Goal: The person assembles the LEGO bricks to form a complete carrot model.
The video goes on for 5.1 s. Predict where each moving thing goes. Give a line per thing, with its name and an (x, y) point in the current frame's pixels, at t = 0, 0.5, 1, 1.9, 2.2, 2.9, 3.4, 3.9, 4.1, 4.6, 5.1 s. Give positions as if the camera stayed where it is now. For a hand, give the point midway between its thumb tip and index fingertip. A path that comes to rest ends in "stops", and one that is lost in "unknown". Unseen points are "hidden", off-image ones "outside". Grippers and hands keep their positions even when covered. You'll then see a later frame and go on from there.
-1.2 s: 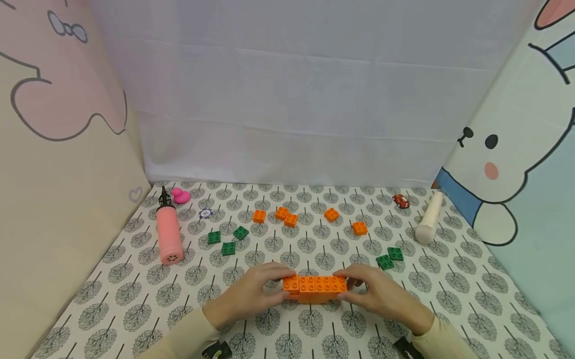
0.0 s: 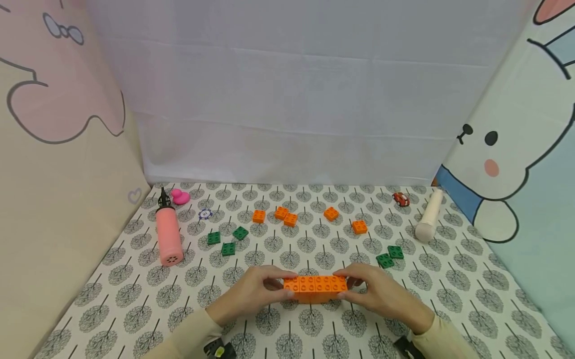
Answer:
orange square LEGO brick: (259, 216) (259, 216) (259, 216) (259, 216) (259, 216) (260, 215) (261, 215) (310, 252) (323, 268) (331, 278) (332, 279)
left hand: (294, 285) (294, 285) (294, 285) (289, 269) (275, 229) (264, 215) (266, 215) (313, 251) (327, 271) (337, 281) (339, 282)

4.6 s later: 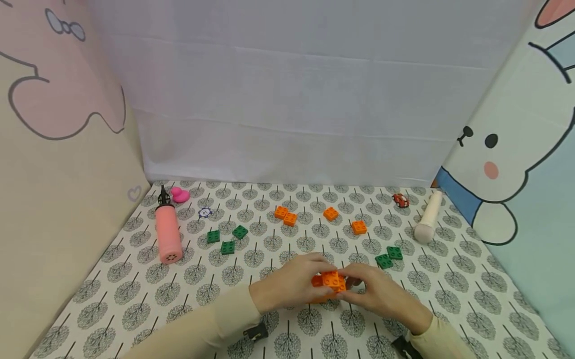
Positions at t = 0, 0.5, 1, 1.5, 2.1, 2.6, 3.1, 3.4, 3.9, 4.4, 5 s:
orange square LEGO brick: (281, 212) (281, 212) (281, 212) (281, 212) (281, 212) (281, 212) (281, 213) (278, 215) (291, 242) (314, 279) (315, 279)
left hand: (336, 281) (337, 282) (336, 283) (335, 285) (323, 260) (285, 215) (282, 214) (279, 215) (294, 241) (316, 280) (316, 279)

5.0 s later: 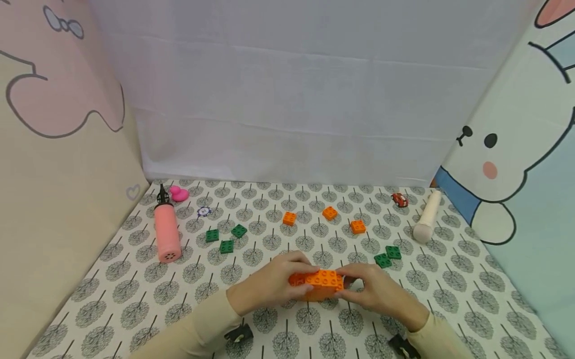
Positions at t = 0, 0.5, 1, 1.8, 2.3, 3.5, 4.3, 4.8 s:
orange square LEGO brick: (289, 218) (289, 218) (289, 218) (289, 218) (289, 222) (295, 279) stops
left hand: (315, 279) (315, 280) (315, 281) (297, 222) (289, 222) (296, 279) stops

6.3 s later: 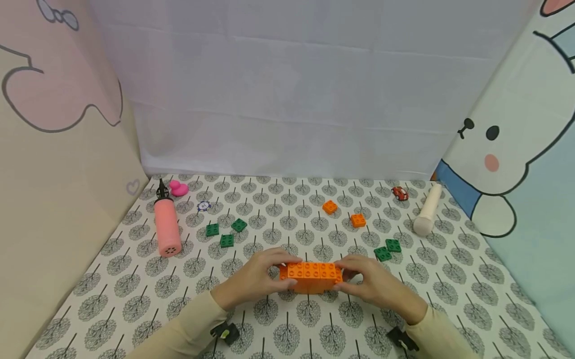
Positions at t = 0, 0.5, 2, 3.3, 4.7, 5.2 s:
orange square LEGO brick: (358, 220) (358, 220) (358, 222) (321, 265) stops
right hand: (330, 277) (330, 277) (354, 222) (320, 268) (321, 264) (332, 206)

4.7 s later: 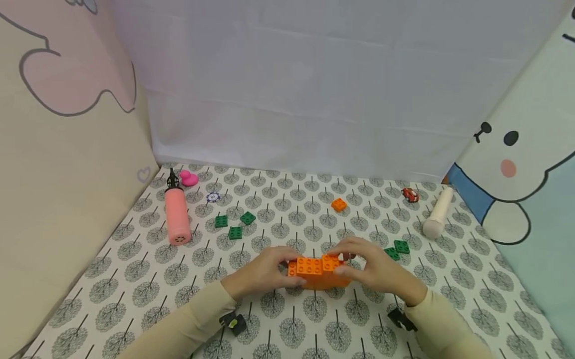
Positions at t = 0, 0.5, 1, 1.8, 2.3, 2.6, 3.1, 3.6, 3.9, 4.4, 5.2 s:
orange square LEGO brick: (339, 204) (339, 204) (338, 205) (338, 201) (319, 244) (314, 258) (313, 263) stops
right hand: (330, 261) (342, 203) (335, 205) (333, 201) (317, 244) (313, 260) (313, 266) (313, 268) (313, 269) (312, 268) (330, 264)

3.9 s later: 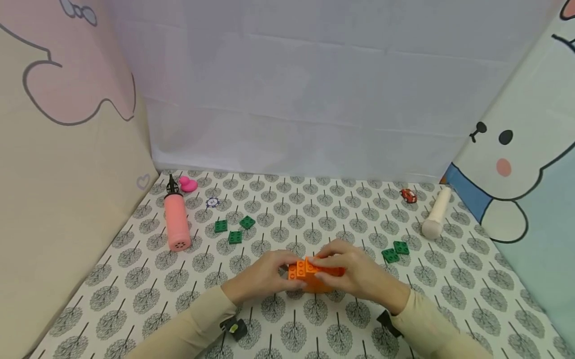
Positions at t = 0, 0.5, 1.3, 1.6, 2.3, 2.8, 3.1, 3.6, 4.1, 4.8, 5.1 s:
green square LEGO brick: (235, 237) (235, 237) (235, 237) (235, 237) (235, 237) (235, 237) (237, 238) (271, 241) (306, 265) stops
left hand: (306, 279) (307, 280) (306, 280) (306, 280) (293, 262) (239, 238) (238, 237) (272, 243) (306, 267) stops
right hand: (312, 271) (311, 270) (330, 266) (338, 273) stops

